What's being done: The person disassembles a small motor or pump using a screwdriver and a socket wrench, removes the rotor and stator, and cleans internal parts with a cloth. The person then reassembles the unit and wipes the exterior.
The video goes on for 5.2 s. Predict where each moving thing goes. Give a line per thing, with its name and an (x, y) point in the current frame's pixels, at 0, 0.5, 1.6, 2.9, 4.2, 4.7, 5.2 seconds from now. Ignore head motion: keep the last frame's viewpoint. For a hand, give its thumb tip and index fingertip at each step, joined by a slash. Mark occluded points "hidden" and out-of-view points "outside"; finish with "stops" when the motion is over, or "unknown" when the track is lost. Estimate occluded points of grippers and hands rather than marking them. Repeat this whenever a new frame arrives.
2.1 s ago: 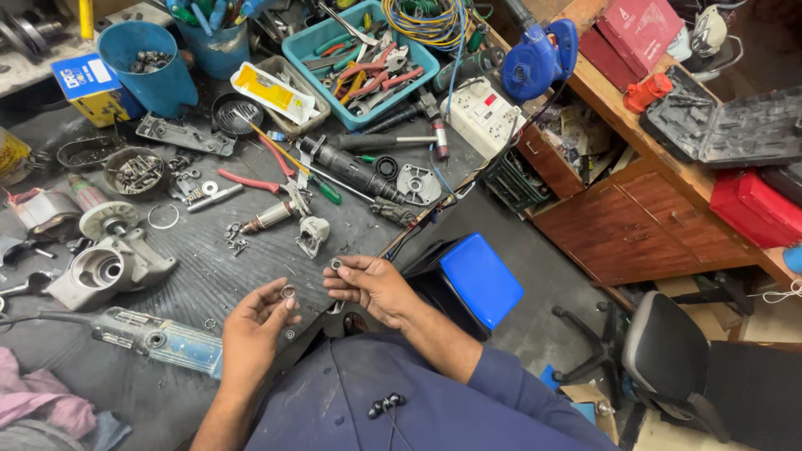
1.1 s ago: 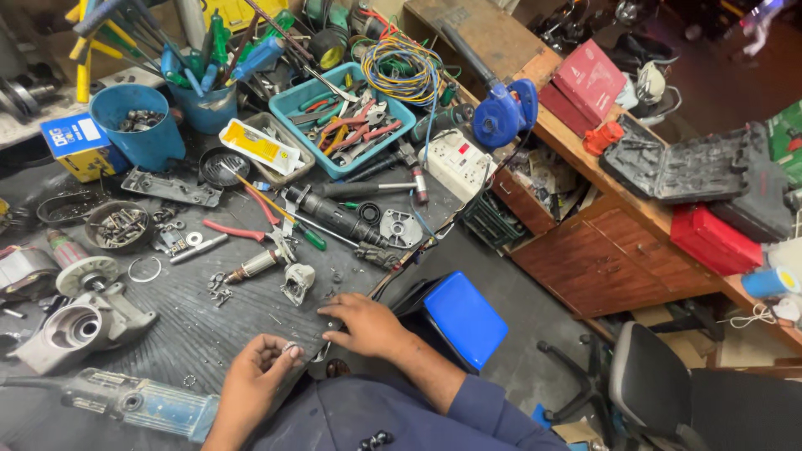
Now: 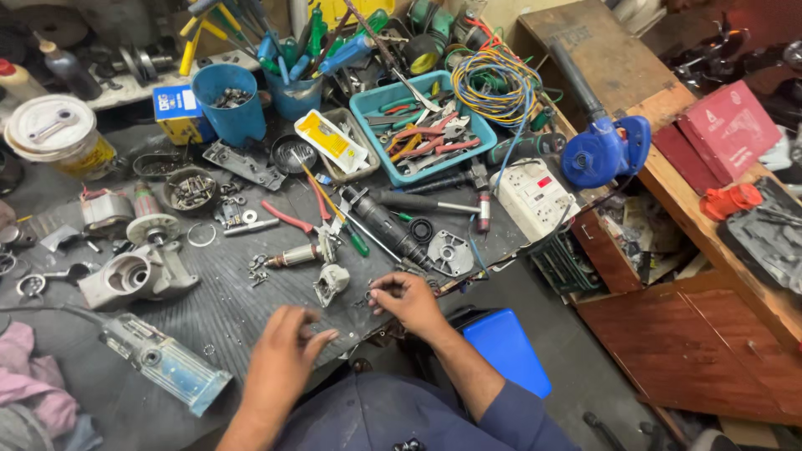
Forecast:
motor rotor with metal end plate: (301, 254) (301, 254) (301, 254) (301, 254) (316, 299) (298, 370) (275, 395)
small silver bearing: (372, 293) (370, 288) (406, 376) (410, 359) hidden (290, 319) (290, 319)
left hand: (329, 338)/(311, 324) (356, 334)/(348, 319) (415, 389)/(390, 365) (418, 363)/(400, 350) (300, 343)/(282, 308) (286, 392)/(286, 356) (238, 396)/(260, 367)
right hand: (371, 295)/(371, 286) (372, 297)/(371, 289) (421, 364)/(410, 378) (422, 348)/(411, 360) (317, 314)/(299, 283) (304, 389)/(284, 350) outside/(322, 355)

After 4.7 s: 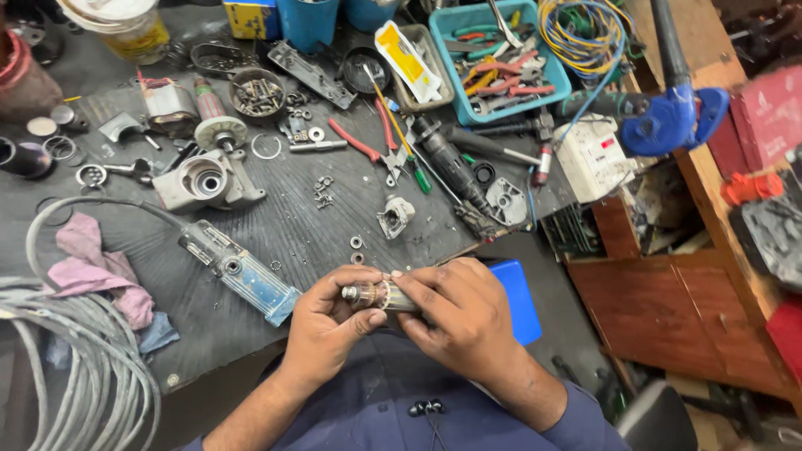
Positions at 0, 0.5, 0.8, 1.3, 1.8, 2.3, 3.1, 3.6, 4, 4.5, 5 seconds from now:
motor rotor with metal end plate: (396, 297) (369, 318) (370, 318) (369, 316) (376, 327) (404, 311) (401, 304) (412, 307) (428, 289) (481, 272) (460, 249)
left hand: (378, 315)/(374, 282) (332, 314)/(344, 289) (332, 302)/(357, 288) (335, 299)/(359, 289) (341, 296)/(371, 294) (350, 316)/(380, 322) (349, 306)/(378, 313) (368, 324)/(381, 318) (391, 363)/(402, 306) (416, 341)/(409, 330) (396, 308)/(384, 295)
right hand: (404, 316)/(399, 278) (384, 380)/(421, 286) (377, 366)/(413, 303) (371, 358)/(408, 297) (361, 377)/(403, 298) (382, 355)/(432, 267) (376, 348)/(428, 259) (397, 355)/(436, 258) (411, 336)/(454, 242) (512, 306)/(478, 218) (431, 254)/(443, 263)

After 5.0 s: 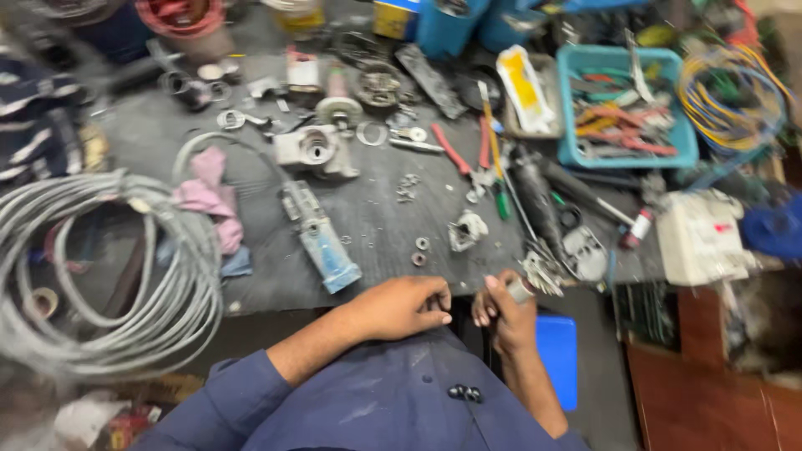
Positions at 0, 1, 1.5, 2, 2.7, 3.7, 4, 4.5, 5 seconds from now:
motor rotor with metal end plate: (523, 287) (493, 285) (482, 323) (452, 360) (472, 370) (464, 367) (474, 333) (481, 350) (474, 347)
pink cloth: (209, 198) (376, 239) (512, 317) (469, 336) (521, 387) (465, 357) (492, 306) (493, 331) (467, 321)
left hand: (441, 320)/(433, 304) (388, 259)/(371, 241) (466, 320)/(482, 295) (441, 301)/(446, 299) (489, 363)/(513, 345) (443, 344)/(453, 327) (472, 299)/(474, 282) (453, 328)/(479, 318) (456, 325)/(456, 301)
right hand: (490, 281)/(500, 294) (465, 296)/(475, 292) (456, 319)/(479, 278) (430, 390)/(438, 368) (457, 386)/(453, 354) (433, 385)/(438, 371) (464, 343)/(484, 329) (459, 362)/(464, 338) (453, 354)/(466, 332)

